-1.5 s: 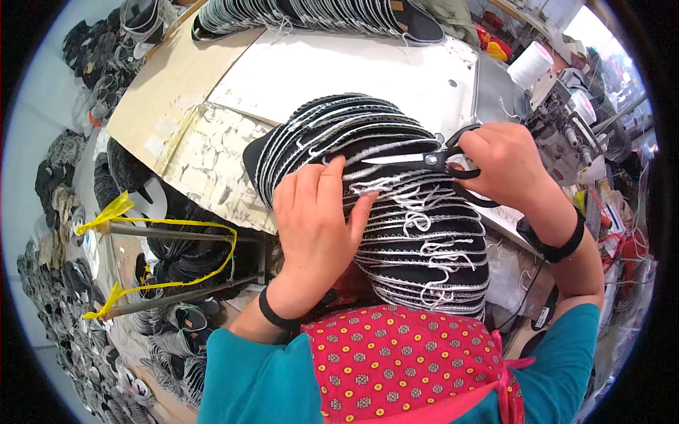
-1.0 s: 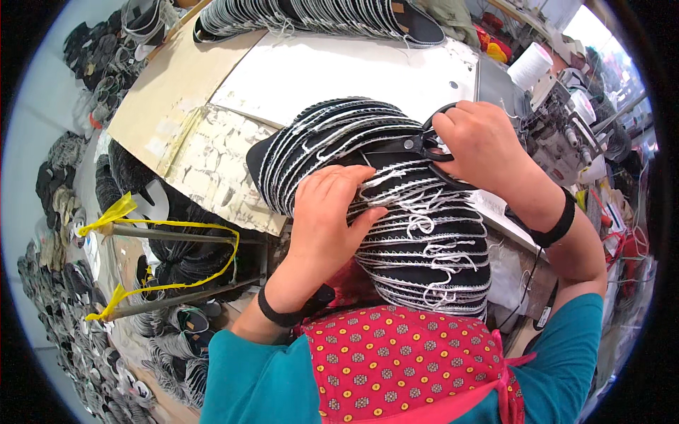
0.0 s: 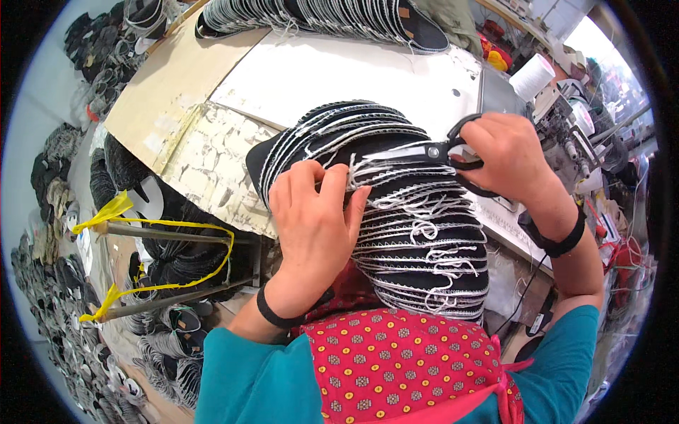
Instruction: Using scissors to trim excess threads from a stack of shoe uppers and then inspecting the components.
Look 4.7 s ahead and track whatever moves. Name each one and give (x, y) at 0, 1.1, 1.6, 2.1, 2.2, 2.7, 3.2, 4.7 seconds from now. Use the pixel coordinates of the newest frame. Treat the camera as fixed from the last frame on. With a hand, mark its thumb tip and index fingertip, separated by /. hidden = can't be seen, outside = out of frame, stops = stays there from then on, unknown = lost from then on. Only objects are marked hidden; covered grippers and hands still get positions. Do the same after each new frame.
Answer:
black-handled scissors: (435, 153) (416, 145) (415, 138) (405, 153) (413, 150) (423, 141) (398, 141) (375, 135)
left hand: (356, 192)/(340, 165) (364, 197)/(351, 172) (355, 196)/(331, 172) (359, 191)/(338, 166) (357, 186)/(335, 162) (365, 188)/(335, 158) (368, 194)/(358, 162) (344, 191)/(329, 167)
right hand: (454, 162)/(471, 143) (443, 151)/(447, 134) (443, 141)/(451, 125) (433, 162)/(442, 146) (442, 156)/(450, 140) (450, 141)/(459, 125) (427, 150)/(432, 132) (406, 139)/(409, 120)

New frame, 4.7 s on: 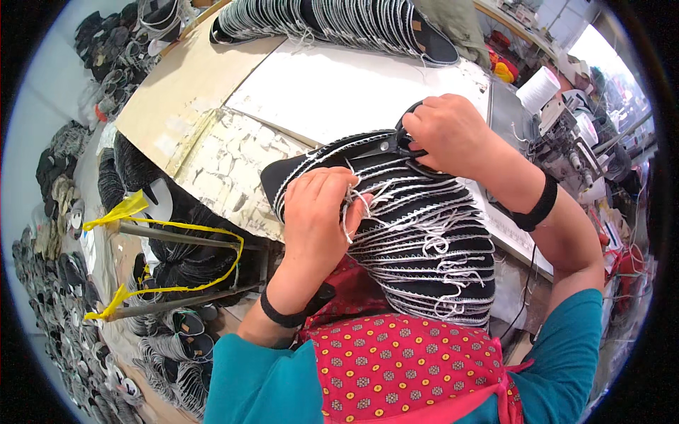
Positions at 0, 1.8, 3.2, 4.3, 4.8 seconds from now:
black-handled scissors: (390, 145) (556, 247) stops
stack of white-edged shoe uppers: (405, 220) (385, 228) (273, 54) (258, 58) (258, 58)
red cord: hidden hidden (609, 285) (602, 278) (589, 265)
left hand: (361, 198)/(348, 174) (253, 176)/(264, 170) (276, 94)/(285, 65) unknown
right hand: (419, 150)/(423, 131) (475, 367)/(466, 356) (527, 259)/(523, 256) (574, 306)/(588, 310) (590, 293)/(593, 300)

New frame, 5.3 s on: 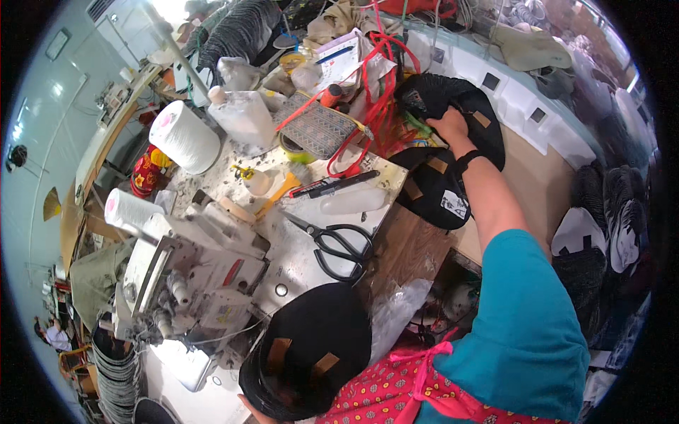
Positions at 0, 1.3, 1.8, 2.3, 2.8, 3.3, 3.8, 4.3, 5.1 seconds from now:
large stack of plain black shoe uppers: hidden outside (272, 418) stops
small stack of plain black shoe uppers: (456, 108) (299, 385) hidden hidden hidden hidden hidden hidden hidden
black embroidered shoe upper: hidden hidden (301, 379) (299, 386) (213, 392) (179, 350) (182, 370) (174, 365) (182, 366)
right hand: (429, 123)/(449, 111) outside/(271, 399) (275, 364)/(251, 341) (282, 357)/(265, 338) (215, 331)/(204, 324) (210, 338)/(209, 332) (224, 345)/(206, 338) (220, 373)/(209, 367) (251, 367)/(229, 373)

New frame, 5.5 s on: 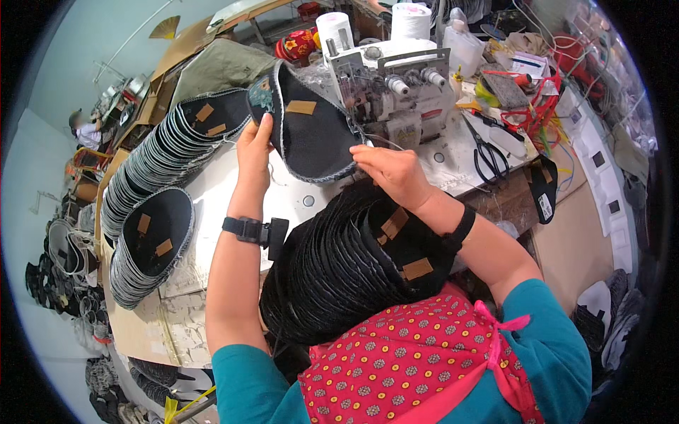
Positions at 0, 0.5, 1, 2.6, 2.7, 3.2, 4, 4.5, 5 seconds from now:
black embroidered shoe upper: (308, 127) (308, 157) (287, 112) (230, 188) stops
black embroidered shoe upper: (414, 242) (414, 242) (404, 232) (344, 174) (342, 168) (300, 135) (335, 126) (352, 141) (309, 126)
left hand: (264, 110)/(270, 120) (339, 177)/(346, 186) (307, 133)/(316, 110) (284, 158)/(296, 160) (275, 148)/(290, 145) (265, 128)/(264, 141) (311, 166)/(309, 149) (323, 154)/(321, 135) (264, 115)/(268, 123)
right hand: (361, 166)/(358, 157) (380, 158)/(382, 141) (408, 230)/(391, 191) (368, 145)/(362, 145) (369, 139)/(365, 139) (357, 173)/(357, 154) (366, 171)/(366, 162) (383, 175)/(374, 165) (361, 173)/(359, 163)

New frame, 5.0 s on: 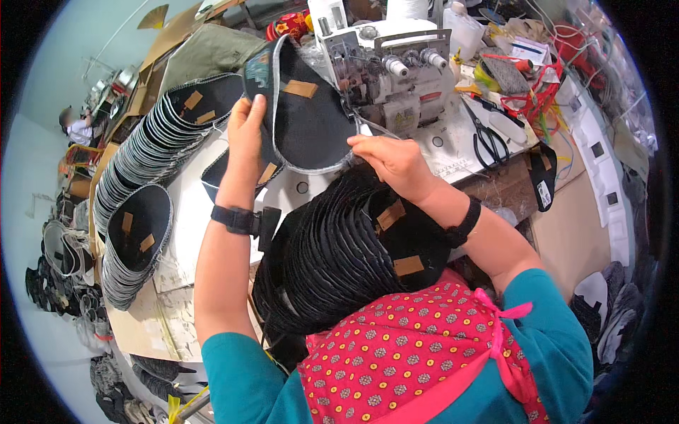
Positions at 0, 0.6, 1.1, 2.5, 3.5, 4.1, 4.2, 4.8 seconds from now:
black embroidered shoe upper: (302, 111) (304, 140) (265, 100) (222, 160) stops
black embroidered shoe upper: (412, 235) (412, 235) (411, 233) (302, 138) (353, 104) (310, 121) (298, 114) (298, 144)
left hand: (255, 100)/(260, 108) (333, 160)/(335, 181) (285, 112)/(295, 85) (276, 139)/(282, 156) (323, 142)/(309, 104) (254, 105)/(269, 104) (247, 110)/(258, 110) (337, 177)/(334, 192)
right hand: (358, 158)/(355, 149) (394, 149)/(397, 139) (415, 206)/(412, 182) (367, 156)/(365, 136) (367, 156)/(361, 138) (371, 169)/(363, 159) (367, 160)/(361, 151) (386, 144)/(387, 136)

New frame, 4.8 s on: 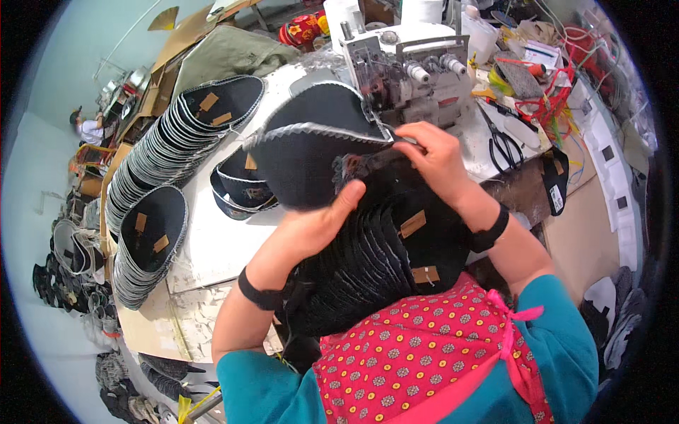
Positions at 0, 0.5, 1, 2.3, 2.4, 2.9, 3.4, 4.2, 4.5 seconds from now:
black embroidered shoe upper: (318, 148) (293, 99) (251, 164) (237, 166) stops
black embroidered shoe upper: (433, 244) (431, 245) (453, 224) (318, 147) (315, 137) (341, 98) (342, 145) (315, 149) (310, 101)
left hand: (355, 180)/(352, 195) (308, 113)/(315, 86) (259, 189)/(276, 166) (342, 181)/(348, 170) (341, 172)/(356, 146) (319, 141)/(300, 98) (296, 131)/(304, 132) (338, 181)/(344, 217) (292, 116)/(266, 113)
right hand: (402, 147)/(404, 138) (423, 210)/(419, 182) (519, 183)/(514, 177) (389, 144)/(388, 131) (386, 148)/(384, 135) (376, 146)/(375, 138) (403, 184)/(393, 173) (393, 149)/(393, 133) (423, 193)/(425, 180)

